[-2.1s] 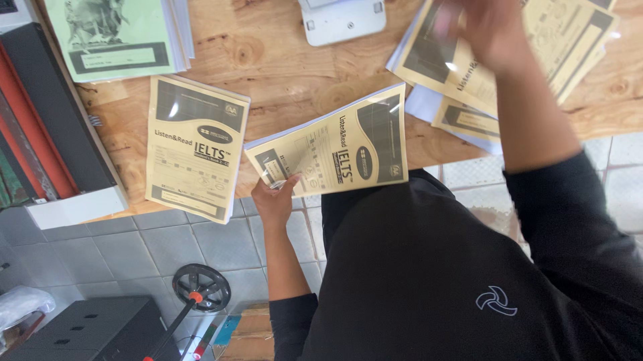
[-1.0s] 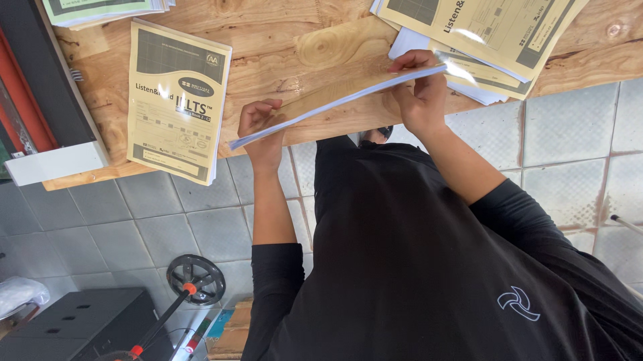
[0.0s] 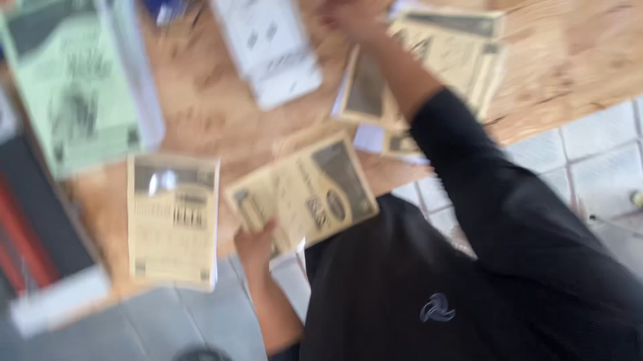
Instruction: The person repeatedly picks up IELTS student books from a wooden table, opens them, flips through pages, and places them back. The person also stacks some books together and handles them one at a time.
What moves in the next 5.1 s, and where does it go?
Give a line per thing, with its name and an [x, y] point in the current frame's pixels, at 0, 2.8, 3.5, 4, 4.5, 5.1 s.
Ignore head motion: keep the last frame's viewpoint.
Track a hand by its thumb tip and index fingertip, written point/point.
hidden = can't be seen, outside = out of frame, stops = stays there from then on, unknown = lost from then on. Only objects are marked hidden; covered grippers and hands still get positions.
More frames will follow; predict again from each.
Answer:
yellow IELTS book with glossy cover: [303, 195] [311, 190] [304, 168] [305, 175] stops
left hand: [273, 224]/[261, 220] [277, 217]/[270, 212] [270, 199]/[256, 192] [274, 203]/[250, 198] [272, 203]/[251, 197] [268, 205]/[253, 199]
right hand: [301, 10]/[300, 12] [364, 74]/[362, 64] [362, 156]/[359, 145] [366, 148]/[371, 123] [367, 147]/[367, 126] [369, 144]/[363, 128]

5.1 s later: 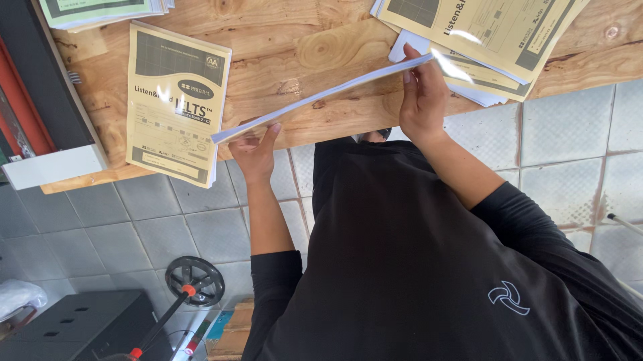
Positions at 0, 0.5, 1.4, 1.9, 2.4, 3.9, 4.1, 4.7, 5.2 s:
yellow IELTS book with glossy cover: [323, 96] [299, 59] [341, 31] [340, 27] outside [395, 19] [395, 5] outside [335, 37]
left hand: [279, 127]/[264, 116] [254, 105]/[237, 85] [284, 75]/[279, 67] [287, 67]/[285, 59] [280, 33]/[277, 25] [333, 55]/[331, 51] [331, 39]/[328, 39] [328, 28]/[326, 28] [281, 76]/[278, 67]
right hand: [409, 71]/[407, 46] [397, 60]/[401, 39] [424, 38]/[436, 9] [422, 28]/outside outside [485, 10]/outside outside outside [423, 34]/[437, 19]

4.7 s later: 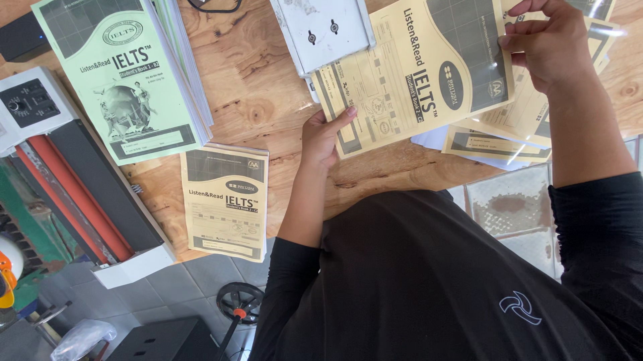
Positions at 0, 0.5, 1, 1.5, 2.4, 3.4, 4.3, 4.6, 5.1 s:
yellow IELTS book with glossy cover: [412, 72] [360, 119] [318, 125] [308, 114] [345, 162] [255, 234] stops
yellow IELTS book with glossy cover: [522, 95] [522, 95] [522, 95] [522, 95] [522, 95] [515, 112] [539, 122] [552, 122] [570, 137]
left hand: [353, 110]/[349, 105] [314, 157]/[309, 147] [277, 160]/[272, 152] [267, 142]/[261, 134] [297, 177]/[292, 163] [263, 189]/[245, 183] [437, 134]/[476, 106] [441, 124]/[469, 121] [457, 129]/[466, 133]
right hand: [504, 42]/[514, 14] [445, 99]/[458, 86] [398, 100]/[416, 92] [392, 81]/[413, 66] [401, 130]/[398, 111] [561, 127]/[571, 115] [534, 156]/[552, 142] [549, 153]/[564, 141] [630, 129]/[552, 125]

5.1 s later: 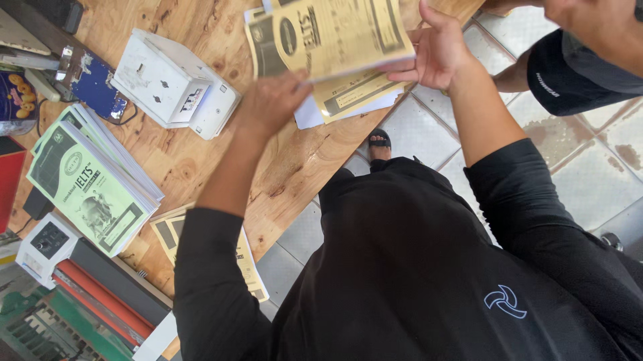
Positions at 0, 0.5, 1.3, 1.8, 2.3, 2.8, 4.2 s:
yellow IELTS book with glossy cover: [332, 38] [315, 101] [425, 107] [440, 101] [437, 78] [296, 87] [253, 189]
left hand: [299, 89]/[308, 87] [324, 164]/[305, 154] [297, 26]/[252, 19] [284, 26]/[238, 29] [273, 36]/[254, 32] [187, 83]/[228, 61] [248, 207]/[229, 203]
right hand: [421, 1]/[384, 40] [381, 82]/[382, 68] [491, 117]/[494, 101] [498, 123]/[502, 103] [498, 96]/[509, 80] [355, 36]/[356, 13] [308, 155]/[307, 139]

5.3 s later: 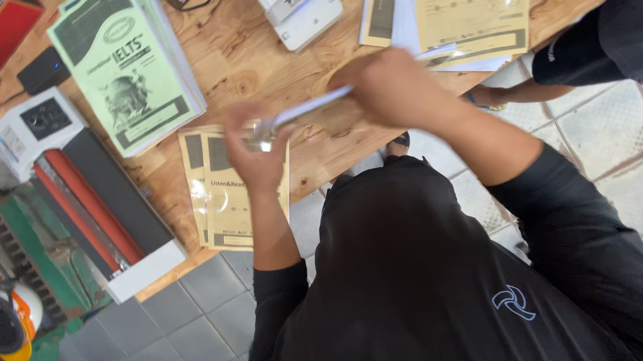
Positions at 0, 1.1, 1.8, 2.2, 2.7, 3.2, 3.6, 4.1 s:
yellow IELTS book with glossy cover: [337, 100] [340, 66] [338, 91] [352, 73] [353, 60] [339, 82] [340, 71] [346, 87]
left hand: [291, 127]/[242, 108] [321, 111]/[303, 97] [323, 117]/[316, 108] [319, 109]/[290, 93] [273, 103]/[268, 91] [292, 102]/[267, 94] [293, 105]/[277, 96] [299, 122]/[279, 110]
right hand: [360, 99]/[344, 87] [363, 86]/[374, 53] [347, 116]/[316, 41] [348, 66]/[349, 61] [404, 66]/[411, 60] [387, 80]/[398, 61] [385, 69]/[387, 63] [384, 80]/[391, 67]

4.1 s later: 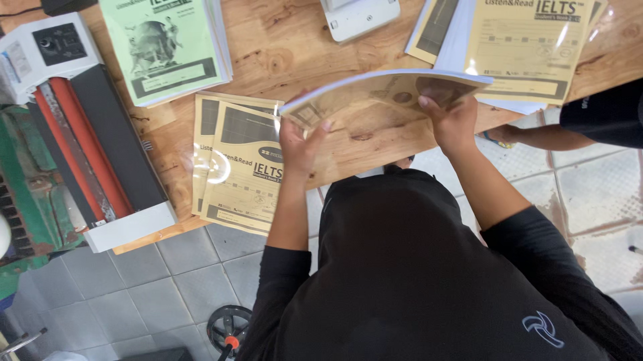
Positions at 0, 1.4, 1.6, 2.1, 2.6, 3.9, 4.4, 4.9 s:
yellow IELTS book with glossy cover: [382, 98] [379, 81] [371, 79] [372, 66] [370, 67] [373, 70] stops
left hand: [327, 121]/[310, 103] [327, 95]/[296, 75] [326, 90]/[307, 74] [394, 128]/[338, 84] [390, 115]/[332, 77] [392, 110]/[332, 78] [390, 110]/[331, 79] [354, 122]/[268, 80]
right hand: [421, 101]/[431, 89] [429, 86]/[445, 72] [421, 90]/[418, 91] [368, 138]/[390, 98] [406, 84]/outside [401, 10]/[415, 8] [373, 29]/[390, 24] unknown

